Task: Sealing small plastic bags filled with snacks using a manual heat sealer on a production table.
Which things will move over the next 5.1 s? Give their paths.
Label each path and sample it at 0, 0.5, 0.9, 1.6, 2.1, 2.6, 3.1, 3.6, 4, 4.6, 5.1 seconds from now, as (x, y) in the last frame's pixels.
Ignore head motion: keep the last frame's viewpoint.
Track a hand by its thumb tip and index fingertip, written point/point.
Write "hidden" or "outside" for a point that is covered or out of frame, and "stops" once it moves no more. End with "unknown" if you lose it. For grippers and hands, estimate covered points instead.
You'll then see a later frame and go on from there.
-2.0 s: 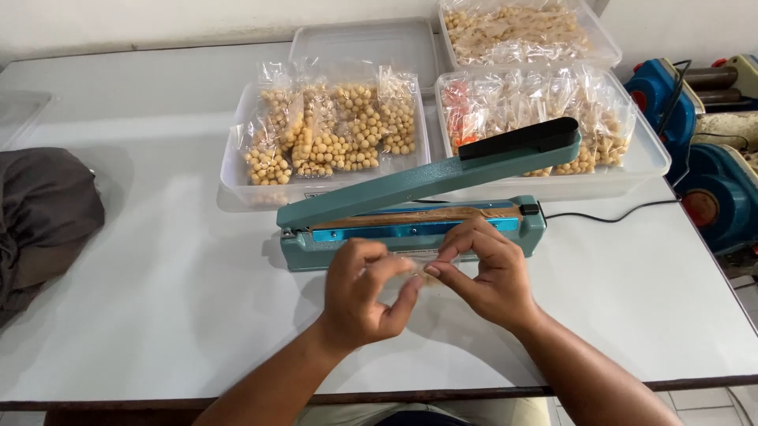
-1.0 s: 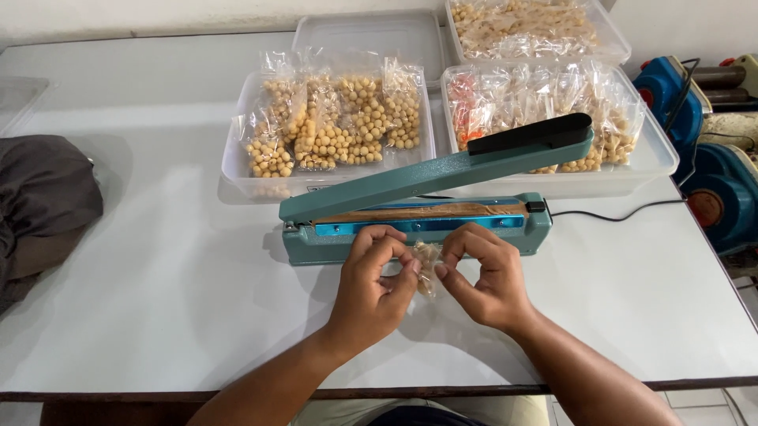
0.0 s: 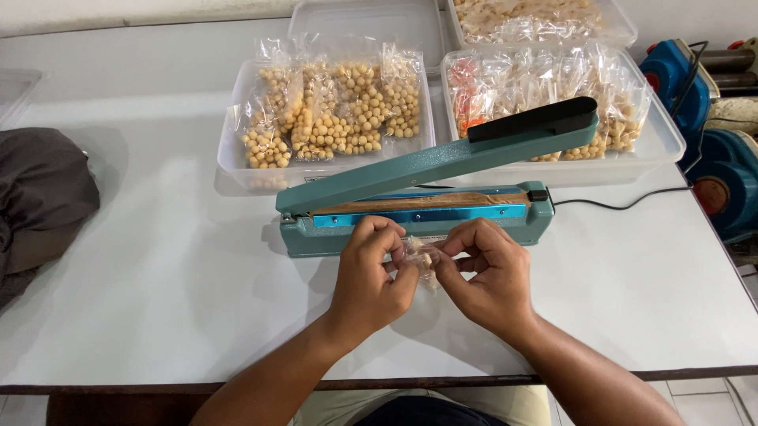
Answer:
small clear bag of round snacks: (420, 257) (414, 245) (414, 245) (426, 229) (419, 225) (358, 217) (232, 70) (280, 87) (273, 90) stops
left hand: (410, 263)/(396, 271) (407, 276)/(392, 276) (424, 288)/(404, 263) (414, 248)/(404, 238) (423, 257)/(415, 239) (332, 197)/(339, 203) (223, 39)/(222, 40) (290, 48)/(281, 57) (450, 314)/(445, 286) (439, 301)/(440, 277) (440, 303)/(442, 275)
right hand: (434, 254)/(448, 257) (431, 263)/(443, 262) (440, 258)/(449, 260) (438, 266)/(442, 241) (429, 258)/(432, 248) (417, 286)/(412, 259) (417, 295)/(415, 273) (424, 289)/(423, 268) (551, 210)/(557, 215) (572, 130)/(581, 118) (571, 127)/(568, 120)

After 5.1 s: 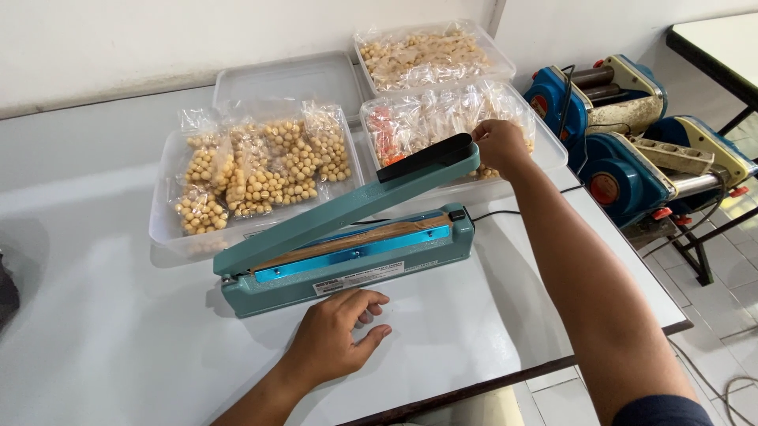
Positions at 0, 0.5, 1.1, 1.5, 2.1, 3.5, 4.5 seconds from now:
small clear bag of round snacks: (512, 144) (530, 133) (350, 266) (348, 271) (344, 271) (344, 272) (343, 277)
left hand: (388, 332)/(386, 304) (398, 331)/(393, 296) (351, 292)/(341, 271) (349, 299)/(342, 280) (349, 294)/(339, 277) (352, 296)/(336, 263) (352, 302)/(336, 268)
right hand: (475, 151)/(471, 145) (571, 122)/(566, 117) (362, 297)/(373, 255) (355, 300)/(366, 277) (350, 302)/(354, 266) (354, 302)/(357, 271) (359, 292)/(362, 276)

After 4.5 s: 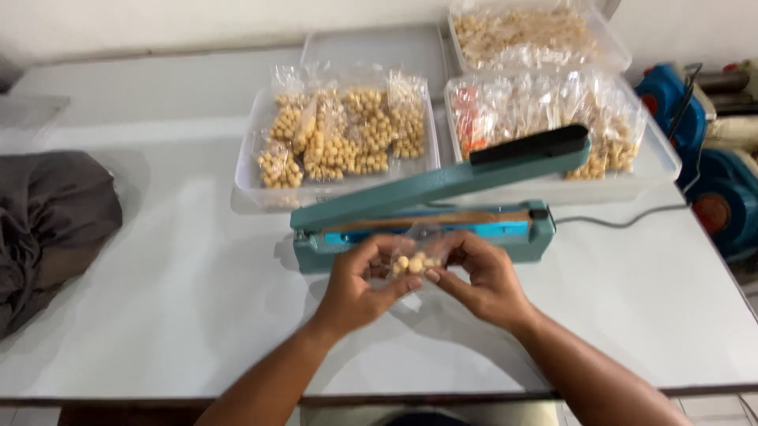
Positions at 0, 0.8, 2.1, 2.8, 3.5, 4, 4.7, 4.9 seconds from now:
left hand: (421, 282)/(409, 246) (412, 265)/(408, 258) (404, 259)/(407, 254) (393, 252)/(399, 247) (399, 254)/(403, 252) (400, 257)/(406, 253) (396, 252)/(404, 251) (396, 252)/(403, 253)
right hand: (428, 273)/(432, 257) (429, 269)/(435, 261) (439, 264)/(437, 259) (438, 262)/(435, 256) (442, 265)/(439, 253) (446, 260)/(441, 253) (440, 260)/(435, 243) (444, 254)/(435, 250)

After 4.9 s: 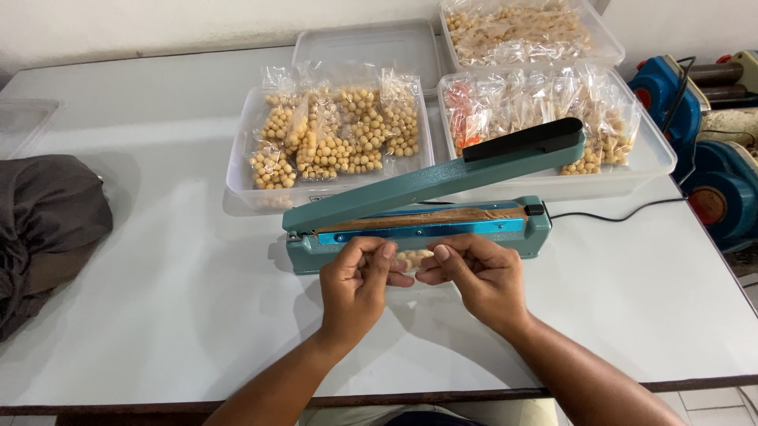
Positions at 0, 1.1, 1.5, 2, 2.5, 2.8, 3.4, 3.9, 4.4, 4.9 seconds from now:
left hand: (389, 251)/(396, 251) (387, 243)/(386, 248) (391, 257)/(388, 242) (430, 286)/(424, 263) (422, 270)/(419, 247) (415, 264)/(416, 249) (411, 263)/(410, 251) (397, 249)/(408, 246) (389, 249)/(397, 263) (392, 248)/(398, 256)
right hand: (438, 252)/(429, 248) (444, 252)/(437, 259) (461, 235)/(451, 250) (459, 226)/(458, 236) (437, 257)/(437, 238) (435, 255)/(436, 246) (425, 262)/(430, 251) (435, 254)/(433, 246) (431, 249)/(430, 254) (438, 241)/(437, 256)

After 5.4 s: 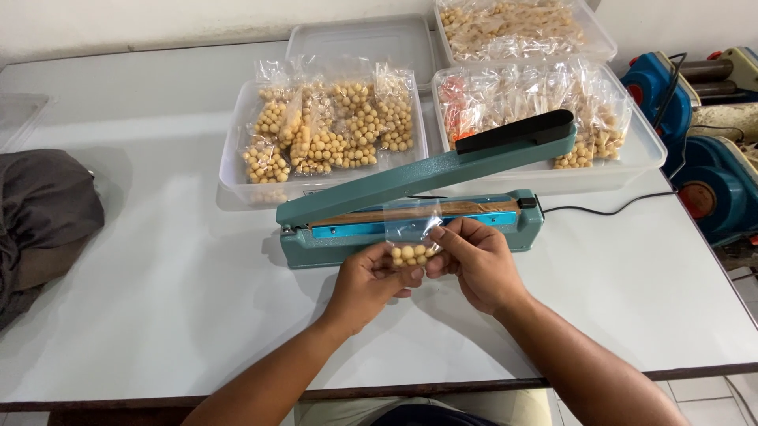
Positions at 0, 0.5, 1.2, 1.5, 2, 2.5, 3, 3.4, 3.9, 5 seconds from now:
small clear bag of round snacks: (412, 239) (412, 236) (392, 228) (386, 228) (379, 229) (378, 228) (378, 229) (378, 230) (378, 231) (386, 234)
teal heat sealer with black-handled lever: (426, 174) (426, 174) (426, 174) (426, 174) (426, 174) (426, 177) (426, 193) (424, 198) stops
left hand: (424, 269)/(411, 260) (423, 263)/(418, 251) (398, 242)/(394, 252) (393, 243)/(392, 254) (385, 243)/(389, 247) (380, 240)/(387, 247) (381, 241)/(386, 249) (381, 241)/(386, 247) (381, 240)/(386, 249) (414, 283)/(382, 189)
right hand: (435, 231)/(435, 244) (437, 225)/(435, 234) (465, 216)/(468, 200) (468, 215)/(474, 198) (502, 187)/(513, 172) (445, 186)/(473, 111) (454, 208)/(477, 146) (453, 214)/(476, 155) (455, 216)/(477, 162) (448, 228)/(475, 166)

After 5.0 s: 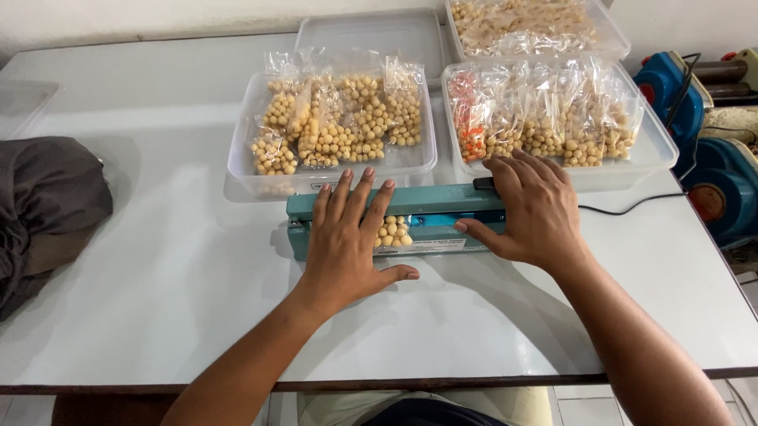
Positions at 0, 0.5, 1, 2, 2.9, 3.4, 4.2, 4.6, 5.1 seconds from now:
left hand: (422, 278)/(391, 183) (420, 281)/(392, 185) (420, 275)/(392, 183) (413, 267)/(389, 187) (413, 268)/(390, 191) (411, 267)/(389, 193) (405, 266)/(388, 193) (403, 264)/(388, 192) (409, 258)/(377, 253)
right hand: (456, 223)/(485, 162) (454, 226)/(485, 159) (456, 222)/(483, 165) (452, 240)/(486, 154) (453, 241)/(488, 157) (456, 240)/(490, 159) (458, 237)/(494, 158) (459, 234)/(494, 158) (464, 208)/(501, 125)

